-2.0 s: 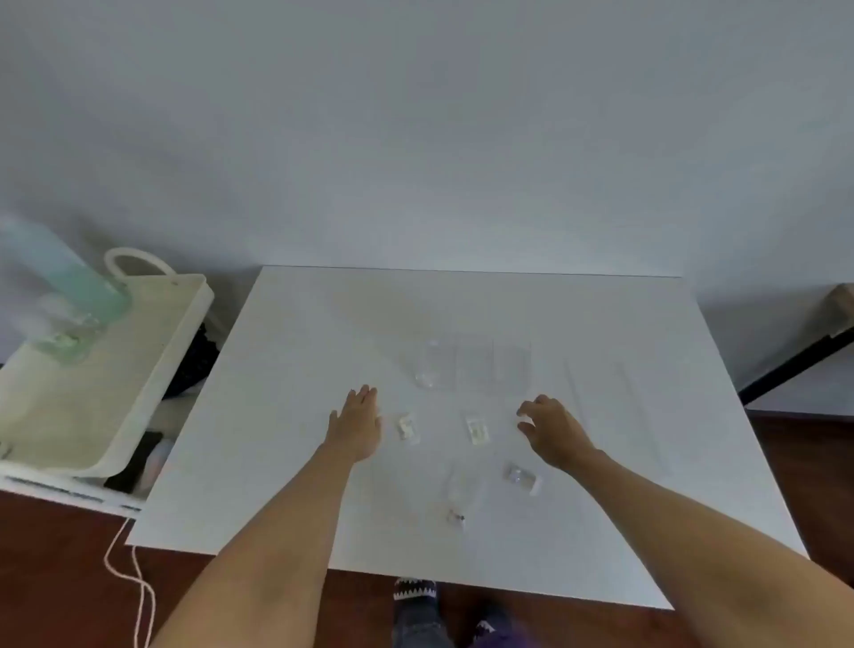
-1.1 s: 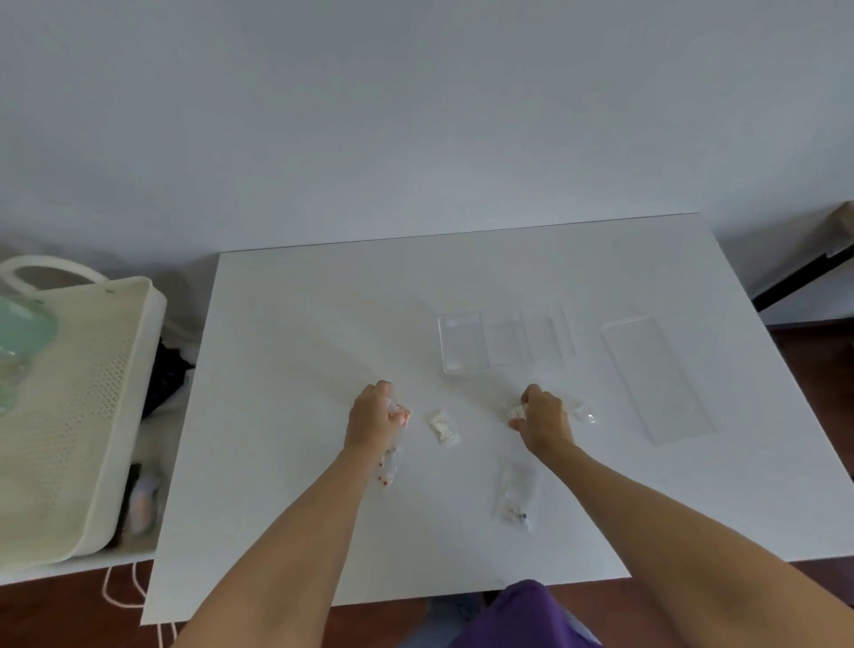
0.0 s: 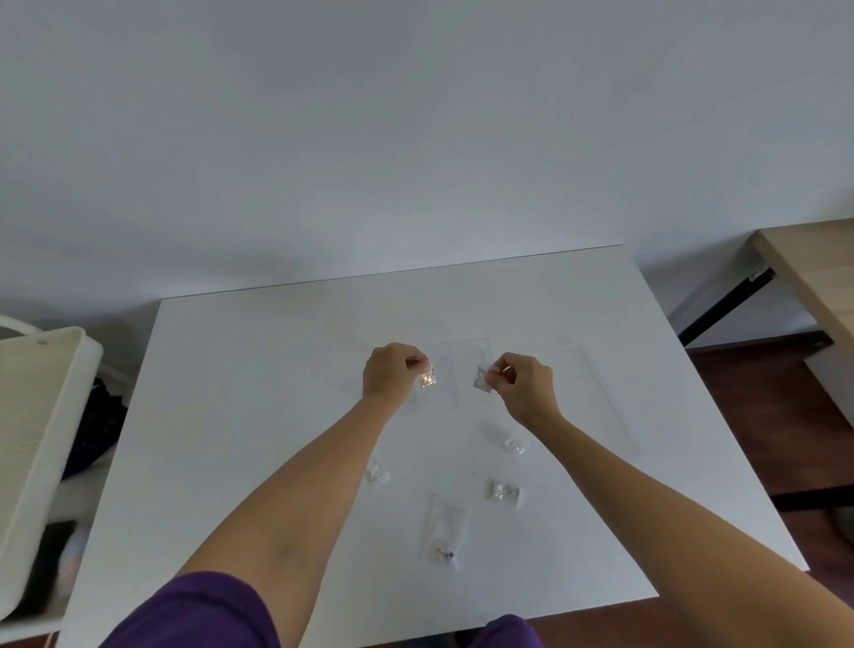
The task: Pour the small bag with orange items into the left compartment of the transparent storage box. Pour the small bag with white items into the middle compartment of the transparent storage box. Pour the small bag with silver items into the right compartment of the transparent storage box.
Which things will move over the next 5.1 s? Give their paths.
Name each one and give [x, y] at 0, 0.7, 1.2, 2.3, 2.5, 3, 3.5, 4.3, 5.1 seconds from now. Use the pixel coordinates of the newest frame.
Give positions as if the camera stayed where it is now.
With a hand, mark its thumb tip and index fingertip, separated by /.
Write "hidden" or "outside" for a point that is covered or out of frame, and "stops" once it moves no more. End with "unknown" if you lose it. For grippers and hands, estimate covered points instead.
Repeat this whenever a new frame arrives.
small bag with orange items: [426, 378] [436, 394] [434, 394] [434, 394] [434, 394] [434, 394] hidden hidden hidden
small bag with white items: [483, 379] [483, 386] [445, 376] [440, 393] [440, 393] [440, 393] [440, 393] hidden hidden
small bag with white items: [376, 472] [376, 472] [376, 472] [385, 483] [385, 489] [390, 455] [427, 389] [439, 393] [434, 396]
small bag with silver items: [504, 492] [504, 492] [504, 492] [504, 492] [504, 492] [503, 491] [506, 494] [504, 493] [448, 387]
left hand: [423, 368]/[428, 370] [430, 386]/[433, 376] [362, 433]/[360, 423] [382, 488]/[379, 468] [380, 490]/[380, 481] [383, 455]/[398, 456] [422, 391]/[428, 384] [428, 389]/[431, 379] [318, 509]/[323, 486]
right hand: [493, 375]/[493, 383] [497, 380]/[495, 384] [456, 367]/[454, 370] [448, 383]/[446, 359] [466, 401]/[461, 378] [508, 501]/[515, 478] [518, 507]/[524, 492] [520, 501]/[518, 501] [446, 377]/[461, 383]

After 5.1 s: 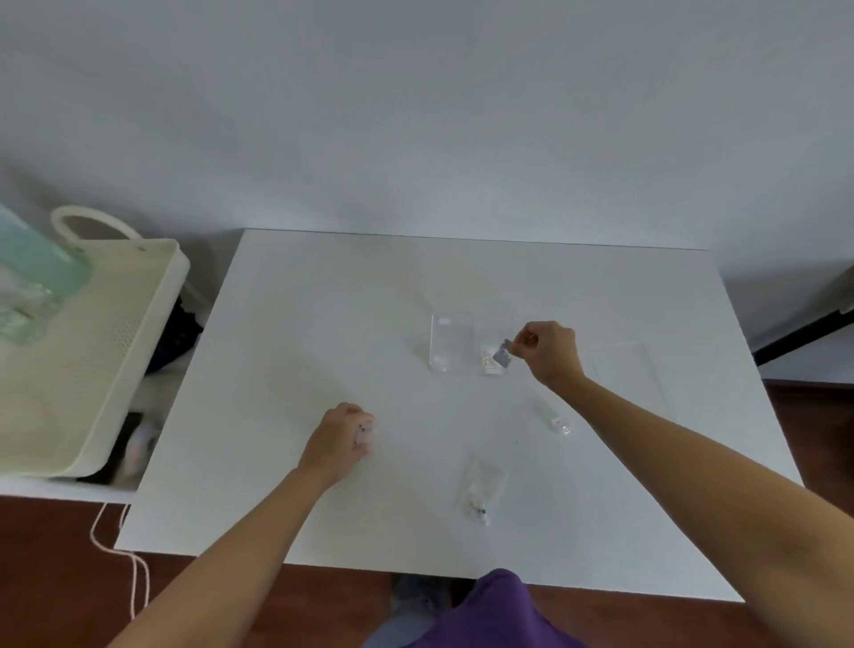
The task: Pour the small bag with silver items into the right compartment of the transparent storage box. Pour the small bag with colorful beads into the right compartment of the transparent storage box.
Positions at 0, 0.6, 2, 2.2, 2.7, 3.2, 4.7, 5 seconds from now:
small bag with silver items: [503, 355] [487, 358] hidden hidden hidden hidden [485, 355] [485, 355]
clear bag with red beads: [363, 434] [358, 449] [480, 352] [495, 342] [534, 343] [537, 357] [528, 356] [528, 356]
clear bag with dark colorful beads: [482, 492] [482, 492] [484, 491] [503, 447] [572, 403] [592, 396] [530, 357] [530, 357]
left hand: [364, 444]/[370, 424] [366, 446]/[350, 427] [459, 356]/[454, 332] [478, 343]/[474, 334] [518, 324]/[532, 326] [518, 338]/[536, 338] [466, 364]/[444, 304] [428, 365]/[413, 329]
right hand: [506, 344]/[518, 353] [505, 348]/[493, 352] [500, 474]/[501, 473] [520, 456]/[525, 461] [593, 416]/[596, 419] [608, 407]/[612, 407] [550, 345]/[555, 321] [556, 427]/[564, 404]

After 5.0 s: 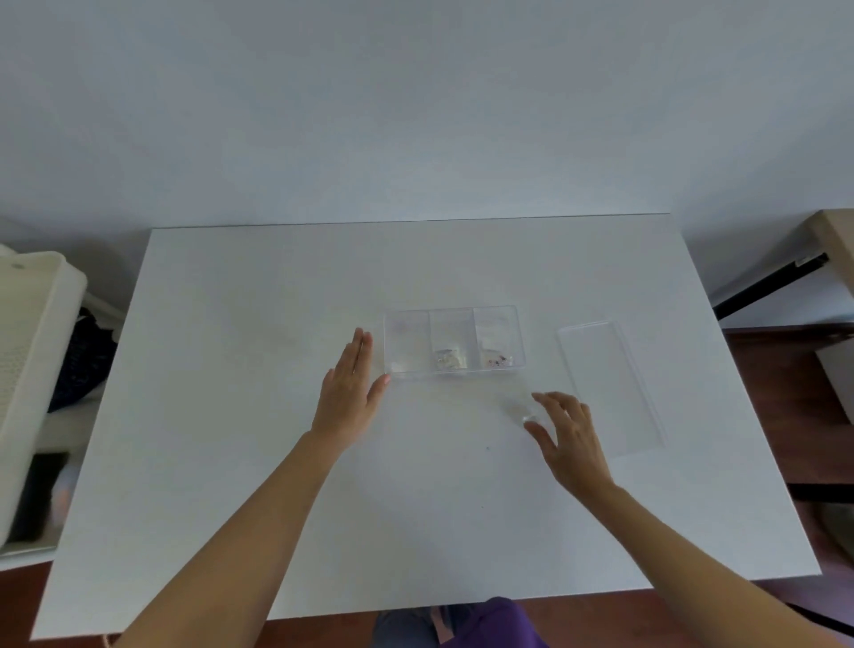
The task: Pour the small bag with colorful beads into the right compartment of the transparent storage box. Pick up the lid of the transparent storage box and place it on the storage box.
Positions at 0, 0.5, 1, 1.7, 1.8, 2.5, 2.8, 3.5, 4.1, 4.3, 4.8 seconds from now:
tiny clear bag with pale pieces: [528, 417] [520, 409] [441, 329] [415, 361] [415, 361] hidden hidden hidden hidden [417, 367] [417, 367]
transparent storage box lid: [608, 386] [608, 386] [608, 386] [608, 386] [608, 386] [608, 386] [608, 386] [612, 388] [605, 331] [565, 299] [448, 303]
left hand: [385, 374]/[364, 334] [386, 372]/[379, 338] [388, 370]/[383, 337] [387, 370]/[382, 337] [387, 369]/[382, 337] [422, 335]/[411, 302] [538, 323]/[538, 292] [567, 352]/[573, 328] [526, 293]/[536, 271] [494, 283]/[491, 268] [372, 291]/[366, 288]
right hand: [530, 427]/[537, 401] [513, 420]/[516, 395] [437, 334]/[438, 324] [413, 357]/[409, 352] [411, 358]/[410, 351] [530, 340]/[524, 334] [623, 406]/[637, 394] [600, 455]/[647, 424] [643, 388]/[655, 353] [669, 313]/[635, 325] [525, 287]/[518, 294]

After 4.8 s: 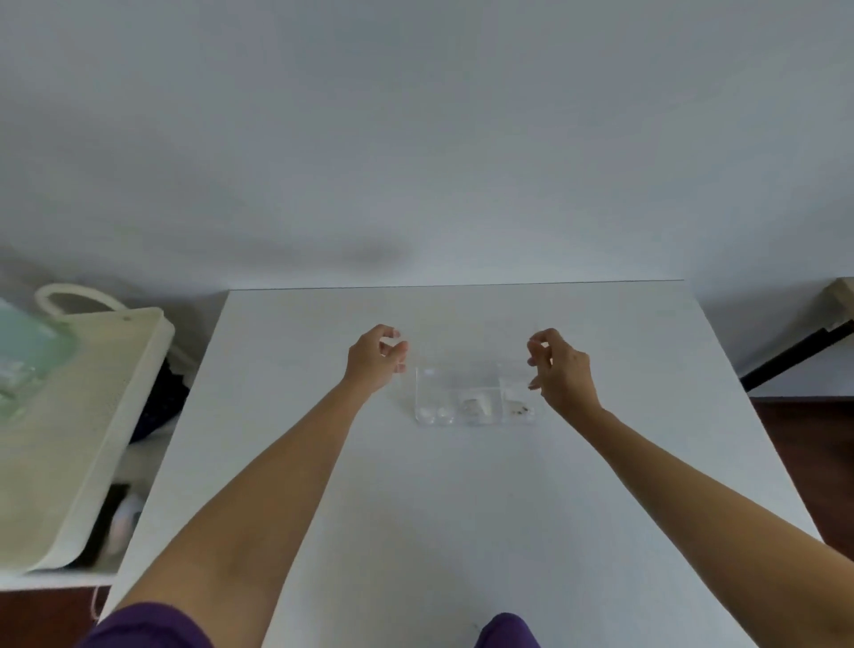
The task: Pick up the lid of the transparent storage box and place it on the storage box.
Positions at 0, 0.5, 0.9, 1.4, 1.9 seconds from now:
transparent storage box lid: [470, 355] [469, 384] [475, 386] stops
left hand: [405, 344]/[400, 341] [402, 378]/[409, 380] [413, 378]/[416, 383] [410, 388]/[411, 392] [411, 377]/[403, 371]
right hand: [537, 341]/[531, 348] [533, 372]/[547, 395] [536, 378]/[549, 399] stops

